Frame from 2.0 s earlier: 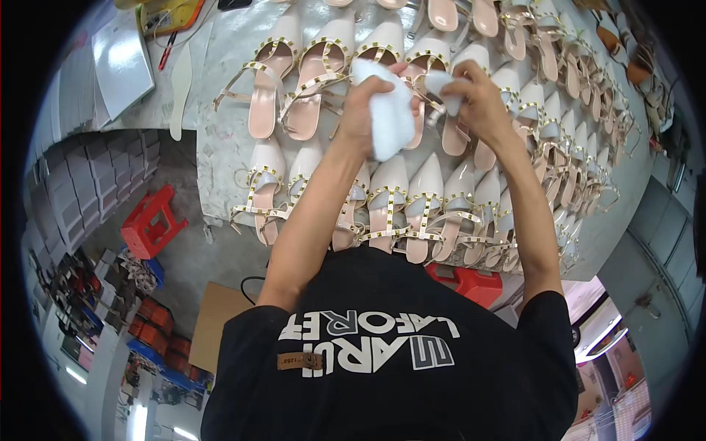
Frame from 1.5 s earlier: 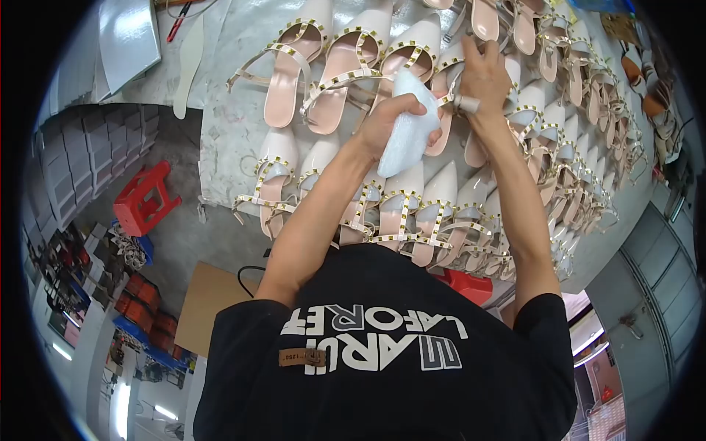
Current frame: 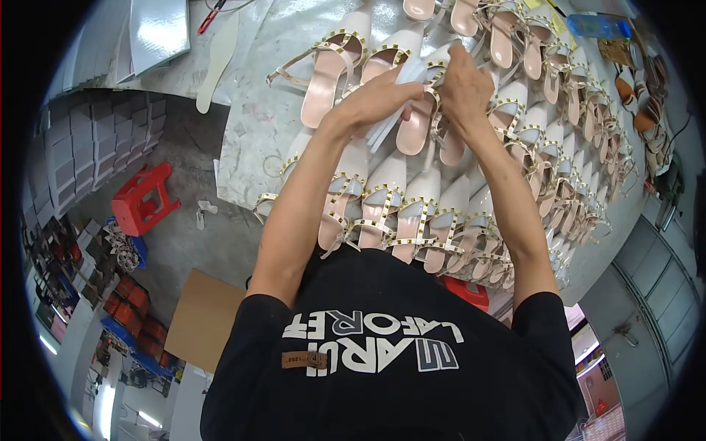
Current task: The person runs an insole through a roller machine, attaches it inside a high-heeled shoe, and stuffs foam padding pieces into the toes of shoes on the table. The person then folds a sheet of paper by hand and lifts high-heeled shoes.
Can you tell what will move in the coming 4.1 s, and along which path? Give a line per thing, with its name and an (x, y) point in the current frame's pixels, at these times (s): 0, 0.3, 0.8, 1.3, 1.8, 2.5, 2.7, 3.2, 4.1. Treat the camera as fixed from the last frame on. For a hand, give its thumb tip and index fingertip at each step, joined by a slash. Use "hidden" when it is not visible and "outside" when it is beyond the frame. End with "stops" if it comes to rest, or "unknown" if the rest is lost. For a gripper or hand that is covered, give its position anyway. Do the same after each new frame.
stack of white foam padding pieces: (395, 105) (415, 105) (385, 101) (337, 96) (344, 101) (354, 110) (403, 115) (399, 96) (391, 57)
white foam padding piece: hidden hidden (461, 83) (391, 72) hidden hidden hidden hidden hidden
left hand: (424, 90)/(428, 88) (424, 114)/(424, 89) (398, 95)/(397, 81) (344, 67)/(372, 64) (352, 80)/(377, 67) (368, 102)/(371, 62) (400, 119)/(407, 86) (427, 85)/(426, 76) (280, 72)/(273, 47)
right hand: (447, 75)/(441, 52) (445, 73)/(438, 42) (473, 114)/(454, 72) (408, 71)/(390, 55) (405, 50)/(401, 27) (423, 54)/(420, 30) (464, 83)/(471, 61) (446, 87)/(454, 75) (409, 85)/(379, 52)

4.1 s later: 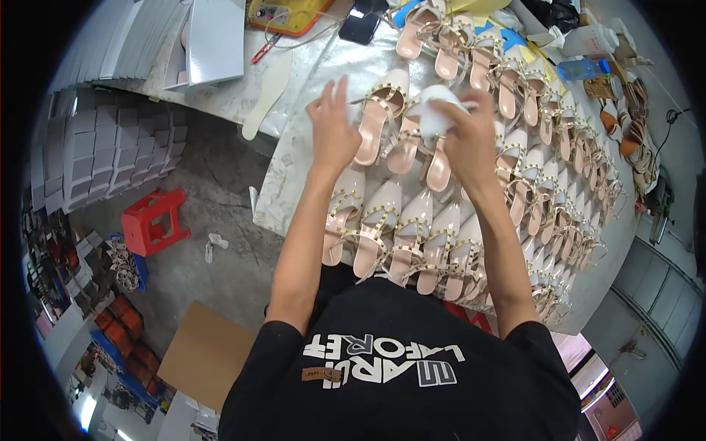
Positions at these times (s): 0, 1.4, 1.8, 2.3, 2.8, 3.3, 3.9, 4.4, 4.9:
stack of white foam padding pieces: (438, 110) (421, 171) outside outside hidden hidden hidden hidden hidden
yellow sticker paper sheet: (477, 7) (477, 7) (477, 7) (477, 7) (477, 7) (477, 7) (477, 7) (477, 7) outside
left hand: (347, 111)/(345, 90) (409, 190)/(397, 158) outside outside (468, 29)/(476, 12) (398, 40)/(388, 41) (416, 25)/(402, 27) (405, 49)/(390, 31) (328, 104)/(324, 89)
right hand: (449, 132)/(431, 106) (422, 199)/(431, 168) (420, 189)/(426, 154) (460, 157)/(462, 142) (488, 176)/(487, 165) (443, 93)/(439, 80) (438, 123)/(432, 103) (519, 114)/(520, 101) outside

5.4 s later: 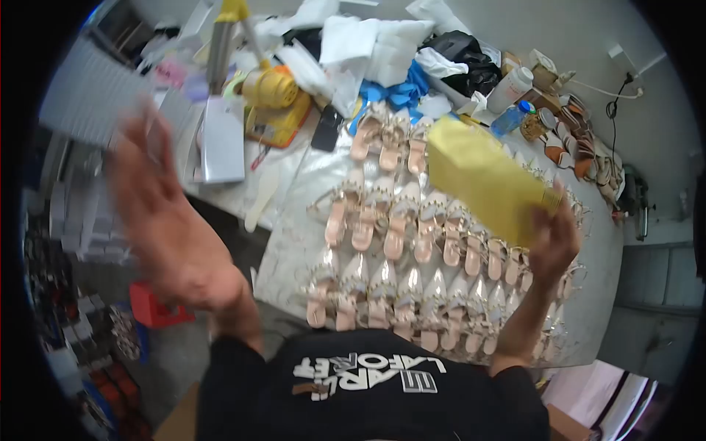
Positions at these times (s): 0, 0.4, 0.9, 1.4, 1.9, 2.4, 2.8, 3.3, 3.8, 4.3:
yellow sticker paper sheet: (485, 180) (442, 370) outside (349, 422) (423, 404) (420, 410) (423, 416) (418, 414) (414, 411) (416, 406)
right hand: (536, 206)/(553, 179) (495, 405)/(540, 405) outside outside (453, 440)/(480, 435) (511, 412)/(532, 408) (498, 409)/(505, 409) (488, 406)/(493, 408) (474, 405)/(475, 405) (478, 409)/(481, 413)

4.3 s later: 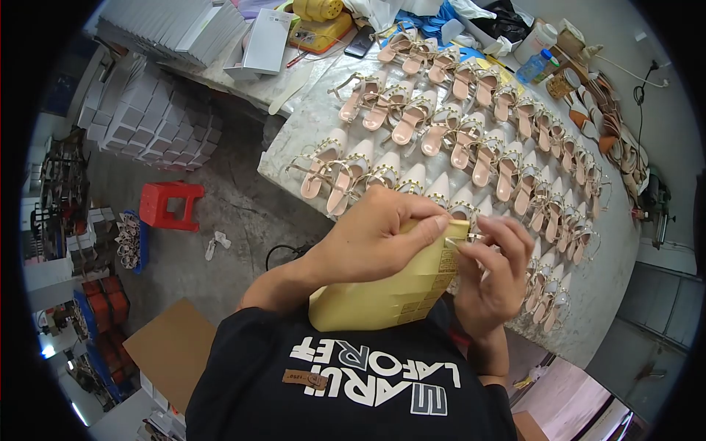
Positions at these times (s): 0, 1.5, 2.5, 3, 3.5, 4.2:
yellow sticker paper sheet: (388, 289) (372, 275) (374, 276) (365, 274) (366, 270) (370, 262)
left hand: (441, 226)/(444, 227) (420, 232)/(424, 229) (421, 232)/(423, 228) (406, 242)/(409, 242) (407, 232)/(410, 233) (411, 215)/(414, 215)
right hand: (467, 255)/(470, 246) (453, 284)/(539, 267) (444, 267)/(505, 253) (435, 283)/(514, 255) (435, 278)/(469, 267) (437, 278)/(504, 269)

